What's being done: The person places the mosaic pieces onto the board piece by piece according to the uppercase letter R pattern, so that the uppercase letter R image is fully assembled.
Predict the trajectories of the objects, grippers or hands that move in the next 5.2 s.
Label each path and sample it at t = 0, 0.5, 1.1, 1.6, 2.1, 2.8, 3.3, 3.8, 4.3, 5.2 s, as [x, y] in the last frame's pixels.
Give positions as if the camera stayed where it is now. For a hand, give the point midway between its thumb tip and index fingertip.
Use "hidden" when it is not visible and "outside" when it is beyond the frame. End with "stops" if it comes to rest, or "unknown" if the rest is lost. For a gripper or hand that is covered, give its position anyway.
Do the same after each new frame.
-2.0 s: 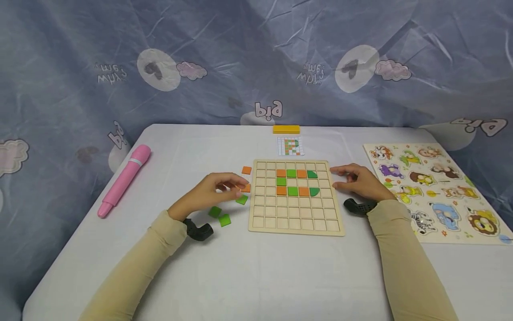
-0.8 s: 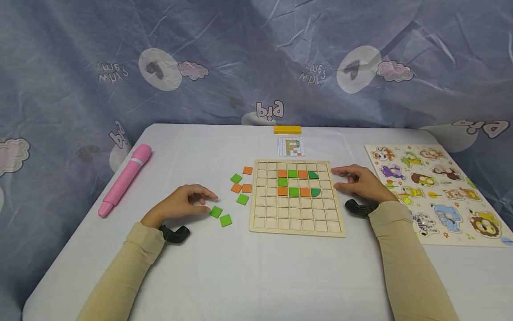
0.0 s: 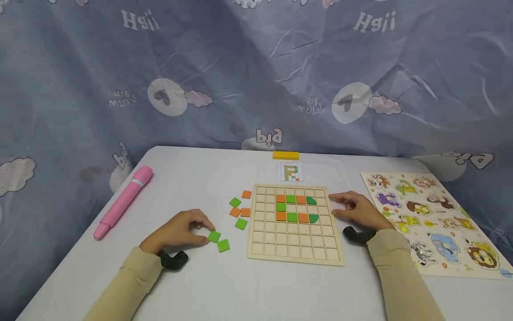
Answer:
green square mosaic tile: [214, 236] [215, 230] [218, 217] [233, 211] [252, 201] [283, 196] [300, 196] [312, 202] [312, 205] [313, 207]
left hand: [215, 237] [217, 232] [220, 220] [236, 212] [254, 203] [287, 198] [303, 198] [317, 204] [317, 207] [317, 209]

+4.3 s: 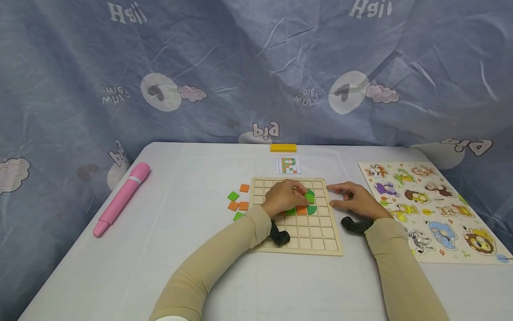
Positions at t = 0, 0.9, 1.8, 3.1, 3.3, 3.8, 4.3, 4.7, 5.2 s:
green square mosaic tile: [233, 196] [233, 196] [233, 196] [233, 196] [233, 196] [233, 196] [232, 195] [232, 192] [234, 185]
left hand: [315, 199] [314, 202] [284, 198] [233, 187] [232, 189] [236, 195] [235, 196] [234, 194] [237, 187]

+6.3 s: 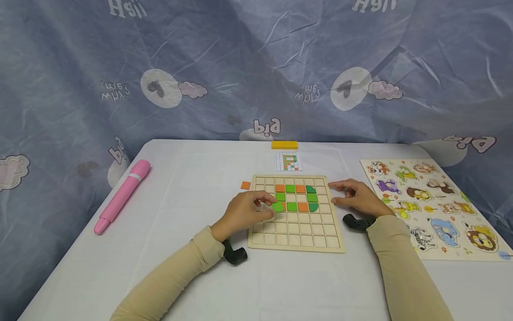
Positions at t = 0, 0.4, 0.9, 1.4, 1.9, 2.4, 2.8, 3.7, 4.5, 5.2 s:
orange square mosaic tile: [234, 203] [234, 203] [234, 203] [234, 203] [234, 203] [234, 203] [234, 203] [234, 203] [240, 194] [270, 205]
left hand: [280, 209] [283, 214] [284, 218] [283, 218] [279, 207] [250, 193] [237, 191] [236, 203] [243, 195] [271, 209]

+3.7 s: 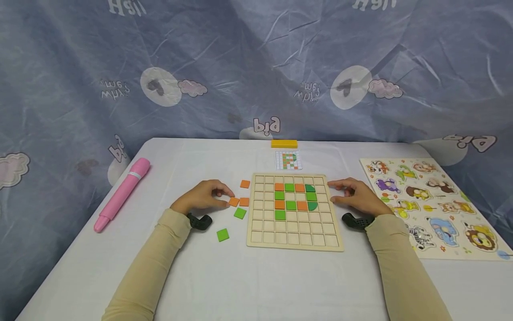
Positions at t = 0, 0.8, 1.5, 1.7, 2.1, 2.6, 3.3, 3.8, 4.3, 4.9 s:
orange square mosaic tile: [233, 202] [239, 192] [269, 204] [278, 208] [289, 213] [292, 215] stops
left hand: [236, 202] [242, 194] [270, 208] [279, 210] [290, 215] [294, 217] [295, 216] [290, 208] [258, 180] [250, 178]

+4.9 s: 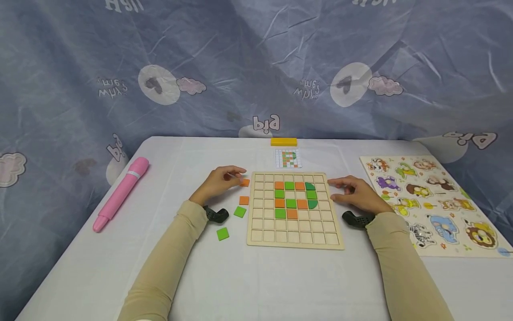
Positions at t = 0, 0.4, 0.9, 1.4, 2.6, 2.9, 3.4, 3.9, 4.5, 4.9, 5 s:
orange square mosaic tile: [244, 183] [245, 182] [244, 181] [246, 182] [279, 219] [281, 224] stops
left hand: [250, 177] [249, 182] [249, 181] [251, 183] [284, 221] [285, 226] [286, 228] [286, 228] [281, 228] [244, 224] [238, 224]

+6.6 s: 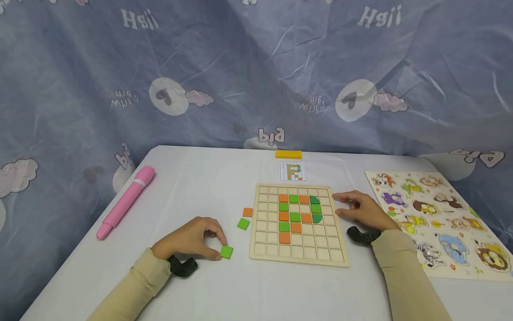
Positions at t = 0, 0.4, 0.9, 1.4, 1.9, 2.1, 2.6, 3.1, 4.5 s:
green square mosaic tile: [227, 252] [242, 242] [274, 241] [284, 245] stops
left hand: [229, 253] [244, 246] [275, 245] [286, 248] [286, 250] [285, 251] [286, 250] [267, 213] [249, 210]

